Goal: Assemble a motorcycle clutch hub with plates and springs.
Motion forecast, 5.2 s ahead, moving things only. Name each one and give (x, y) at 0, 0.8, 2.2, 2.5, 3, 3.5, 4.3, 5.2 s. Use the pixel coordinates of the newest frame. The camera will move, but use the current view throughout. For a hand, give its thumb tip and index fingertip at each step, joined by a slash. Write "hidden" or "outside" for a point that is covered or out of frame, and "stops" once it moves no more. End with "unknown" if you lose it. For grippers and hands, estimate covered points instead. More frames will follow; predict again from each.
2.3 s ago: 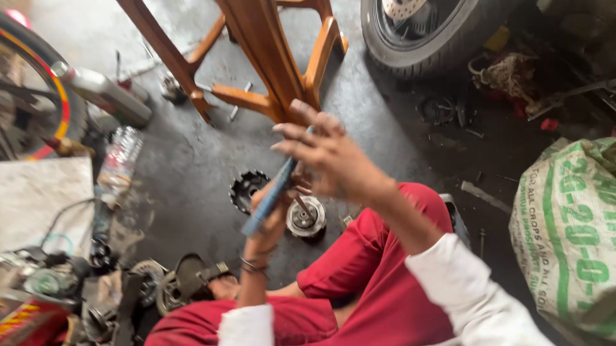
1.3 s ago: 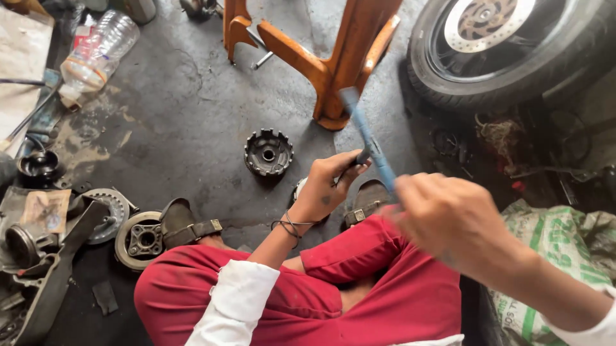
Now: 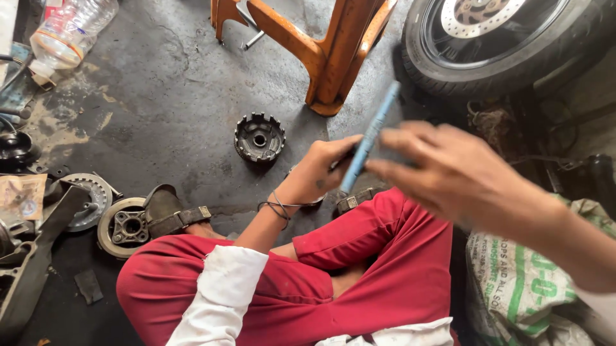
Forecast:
blue T-handle socket wrench: (364, 149) (372, 140) (378, 142) (368, 139) (365, 140) (363, 128) (353, 139) (345, 138)
left hand: (359, 164)/(366, 138) (362, 164)/(366, 151) (363, 166)/(366, 151) (338, 164)/(345, 157) (325, 161)/(331, 156) (347, 160)/(337, 158) (354, 152)/(346, 150) (346, 159)/(349, 156)
right hand: (392, 192)/(373, 162) (428, 161)/(406, 156) (381, 158)/(386, 125) (384, 142)/(376, 118) (378, 144)/(367, 122) (385, 132)/(359, 84) (388, 124)/(390, 117) (389, 142)/(345, 140)

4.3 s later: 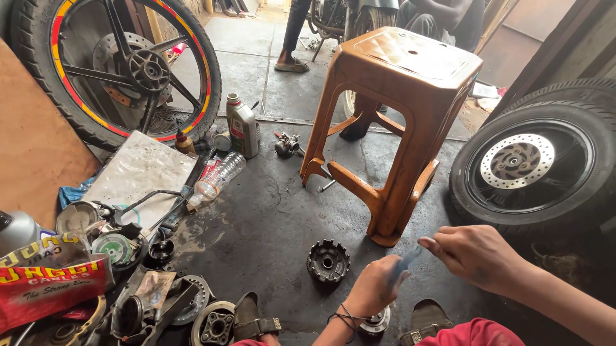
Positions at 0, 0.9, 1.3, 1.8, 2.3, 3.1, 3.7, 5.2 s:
blue T-handle socket wrench: (406, 261) (400, 260) (415, 257) (417, 258) (412, 258) (413, 260) (416, 251) (428, 249)
left hand: (408, 273)/(401, 271) (402, 279)/(404, 276) (405, 275)/(403, 269) (406, 278)/(407, 273) (404, 276)/(403, 273) (407, 279)/(409, 270) (403, 285)/(394, 274) (366, 327)/(358, 287)
right hand: (434, 251)/(436, 245) (437, 266)/(399, 260) (435, 253)/(418, 237) (424, 261)/(433, 251) (419, 261)/(421, 245) (417, 265)/(432, 259) (435, 245)/(399, 233) (423, 249)/(443, 257)

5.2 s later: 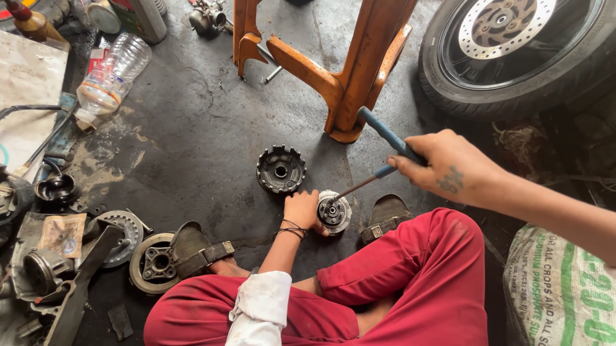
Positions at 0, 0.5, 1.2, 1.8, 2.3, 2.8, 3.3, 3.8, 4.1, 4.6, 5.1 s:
blue T-handle socket wrench: (397, 163) (409, 173) (410, 163) (423, 160) (395, 180) (409, 167) (402, 171) (407, 173) (395, 171) (418, 178) (411, 167)
left hand: (324, 236)/(313, 199) (323, 238)/(313, 201) (323, 237)/(313, 200) (320, 233)/(312, 196) (345, 208)/(343, 178) (383, 191)/(373, 189) (381, 191)/(372, 191) (378, 195)/(377, 194) (376, 192)/(379, 187) (381, 198)/(385, 193) (375, 194)/(379, 190)
right hand: (392, 164)/(413, 171) (417, 176)/(414, 170) (418, 168)/(420, 159) (429, 166)/(433, 157) (424, 183)/(390, 176) (417, 159)/(409, 133) (431, 139)/(429, 101) (419, 149)/(438, 151) (432, 175)/(404, 161) (448, 171)/(407, 153) (444, 159)/(440, 141)

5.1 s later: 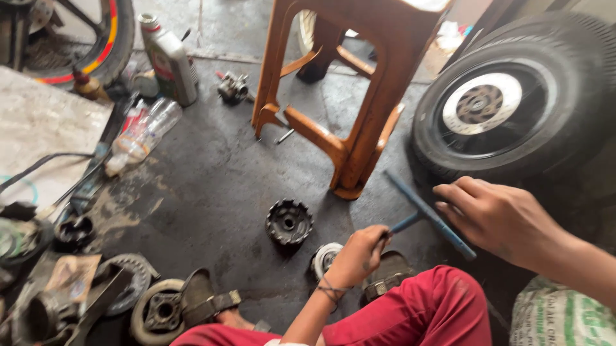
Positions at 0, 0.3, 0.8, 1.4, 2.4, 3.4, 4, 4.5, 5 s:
blue T-handle socket wrench: (416, 217) (410, 219) (412, 223) (406, 218) (408, 223) (415, 223) (430, 223) (421, 236) (423, 228)
left hand: (383, 241)/(387, 238) (385, 243)/(388, 237) (389, 245)/(390, 238) (387, 240)/(385, 240) (389, 240)/(389, 236) (387, 245)/(390, 237) (337, 261)/(340, 243) (333, 260)/(336, 248) (382, 256)/(388, 249)
right hand: (445, 210)/(440, 195) (443, 226)/(418, 207) (446, 222)/(422, 200) (454, 221)/(425, 198) (413, 196)/(437, 201) (438, 223)/(400, 219) (464, 227)/(433, 213) (448, 241)/(425, 228) (452, 239)/(419, 215)

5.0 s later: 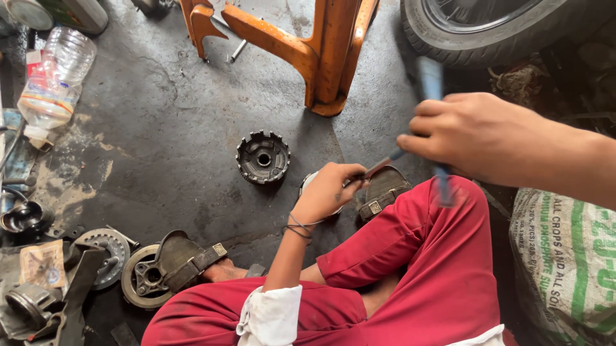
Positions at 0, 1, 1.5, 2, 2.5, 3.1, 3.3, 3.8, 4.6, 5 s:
blue T-handle socket wrench: (406, 149) (391, 154) (395, 160) (391, 156) (381, 149) (378, 150) (391, 155) (387, 154) (379, 157) (390, 171)
left hand: (363, 187)/(370, 177) (365, 181)/(369, 177) (364, 179)/(369, 172) (361, 182)/(370, 174) (363, 175)/(364, 171) (365, 174)/(362, 171) (363, 176)/(364, 172) (364, 178)/(362, 174) (367, 179)/(365, 172) (371, 186)/(370, 180)
right hand: (440, 159)/(399, 136) (439, 146)/(394, 133) (405, 139)/(404, 110) (409, 160)/(397, 76) (403, 159)/(376, 124) (391, 170)/(399, 128) (404, 136)/(439, 156) (423, 162)/(365, 173) (418, 159)/(374, 179) (396, 173)/(432, 153)

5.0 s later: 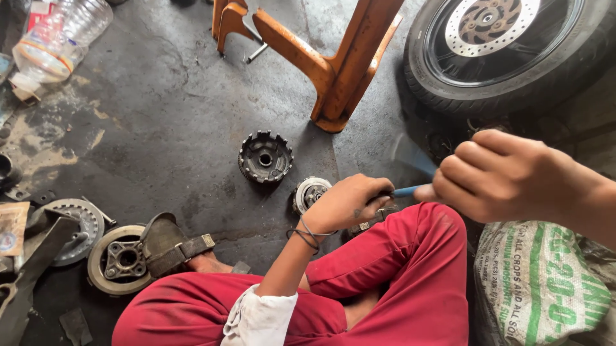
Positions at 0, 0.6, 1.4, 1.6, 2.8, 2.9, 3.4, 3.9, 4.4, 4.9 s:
blue T-handle socket wrench: (416, 190) (420, 182) (412, 172) (416, 173) (433, 163) (454, 154) (482, 174) (426, 182) (406, 190) (402, 182)
left hand: (390, 203)/(388, 197) (389, 199)/(383, 195) (388, 194)/(382, 191) (387, 194)/(381, 191) (318, 212)/(307, 185) (316, 213)/(309, 184) (302, 244)/(304, 219) (357, 214)/(354, 190) (353, 212)/(358, 203) (355, 215)/(361, 202)
right hand: (429, 192)/(465, 179) (452, 194)/(442, 165) (463, 163)/(483, 157) (444, 178)/(429, 147) (451, 163)/(448, 156) (469, 153)/(468, 142) (481, 169)/(484, 147) (471, 183)/(476, 163) (452, 194)/(454, 170) (440, 188)/(445, 164)

